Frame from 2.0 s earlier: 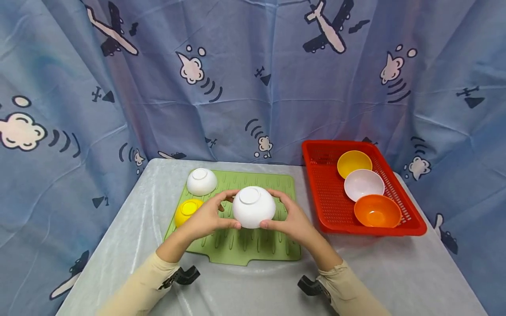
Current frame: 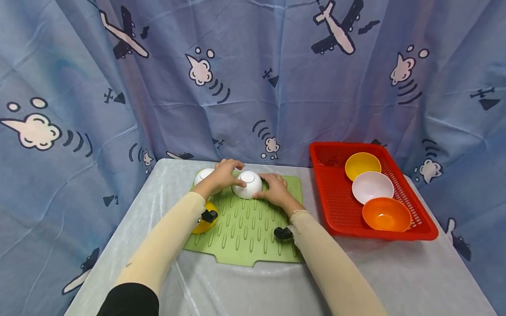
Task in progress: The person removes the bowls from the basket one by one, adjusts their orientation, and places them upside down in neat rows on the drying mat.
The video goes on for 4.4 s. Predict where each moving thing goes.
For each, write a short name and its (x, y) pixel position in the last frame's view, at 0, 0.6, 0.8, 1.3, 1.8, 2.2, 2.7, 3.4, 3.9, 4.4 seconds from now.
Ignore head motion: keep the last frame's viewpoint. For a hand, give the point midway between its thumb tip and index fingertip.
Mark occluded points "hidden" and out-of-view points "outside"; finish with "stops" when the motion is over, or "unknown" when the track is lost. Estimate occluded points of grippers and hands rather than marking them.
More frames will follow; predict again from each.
orange bowl: (387, 215) (387, 215) (387, 215) (387, 215) (387, 215) (387, 215) (387, 215) (386, 216) (383, 214) (381, 204)
right hand: (263, 184) (264, 184) (264, 183) (280, 180) (329, 182) (373, 191) (394, 206) (393, 215) (390, 216) (387, 203)

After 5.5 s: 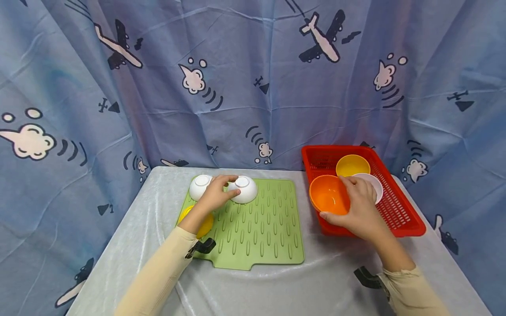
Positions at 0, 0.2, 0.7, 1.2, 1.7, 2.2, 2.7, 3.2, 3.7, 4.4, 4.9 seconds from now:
orange bowl: (330, 196) (318, 200) (281, 216) (275, 221) (268, 218) (268, 217) (268, 217) (264, 218) (256, 221) (239, 218) (240, 223)
left hand: (248, 184) (252, 192) (268, 216) (269, 226) (265, 219) (266, 223) (263, 220) (258, 217) (252, 221) (239, 217) (239, 222)
right hand: (337, 195) (326, 200) (289, 215) (282, 221) (290, 210) (288, 212) (287, 217) (284, 217) (274, 221) (257, 218) (257, 224)

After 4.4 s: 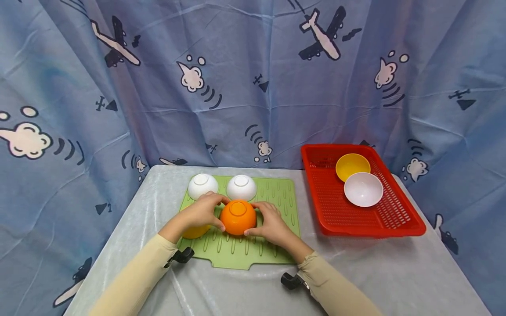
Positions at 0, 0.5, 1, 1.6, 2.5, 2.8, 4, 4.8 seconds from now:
pinkish white bowl: (364, 190) (364, 190) (364, 190) (364, 190) (364, 190) (364, 190) (356, 176) (331, 179)
left hand: (238, 216) (238, 222) (249, 213) stops
right hand: (256, 217) (256, 223) (256, 223) (263, 219) (360, 185) (369, 186) (364, 178) (336, 181)

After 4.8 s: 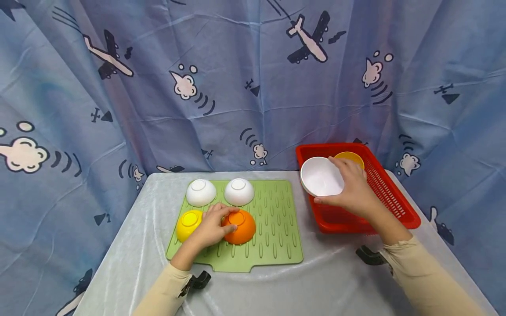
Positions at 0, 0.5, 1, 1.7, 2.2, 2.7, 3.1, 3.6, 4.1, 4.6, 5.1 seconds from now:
pinkish white bowl: (322, 177) (289, 204) (283, 214) (272, 220) (261, 214) (263, 221) (260, 217) (260, 201) (265, 184) (268, 181) (273, 188)
left hand: (247, 218) (246, 217) (249, 216) (269, 223) (261, 221) (262, 227) (255, 220) (257, 204) (262, 184) (268, 182) (272, 186)
right hand: (329, 179) (298, 205) (291, 214) (281, 222) (285, 214) (282, 220) (279, 217) (279, 204) (281, 187) (285, 185) (288, 191)

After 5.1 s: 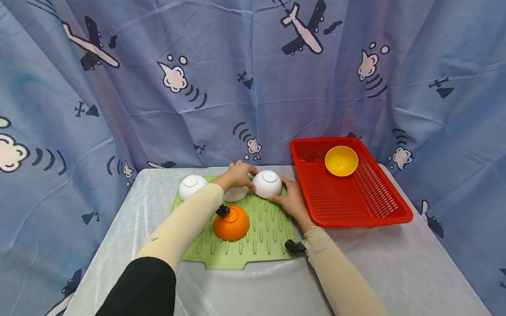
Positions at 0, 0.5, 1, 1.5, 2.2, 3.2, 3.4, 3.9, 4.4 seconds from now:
left hand: (266, 182) (268, 180) (276, 179) stops
right hand: (283, 187) (283, 187) (282, 188) (274, 191) (329, 157) (350, 162) (348, 162) (343, 162) (343, 162)

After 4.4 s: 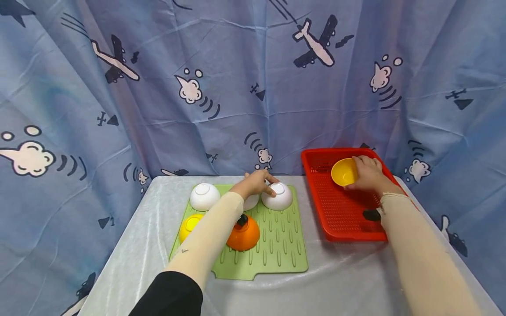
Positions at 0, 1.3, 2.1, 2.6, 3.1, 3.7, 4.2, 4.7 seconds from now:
yellow bowl: (345, 172) (322, 192) (296, 222) (294, 223) (288, 229) (286, 234) (285, 234) (282, 234)
left hand: (286, 188) (286, 189) (285, 188) (277, 182) (265, 226) (277, 241) (277, 244) (275, 238)
right hand: (356, 172) (330, 193) (305, 222) (302, 223) (297, 229) (296, 236) (293, 236) (291, 235)

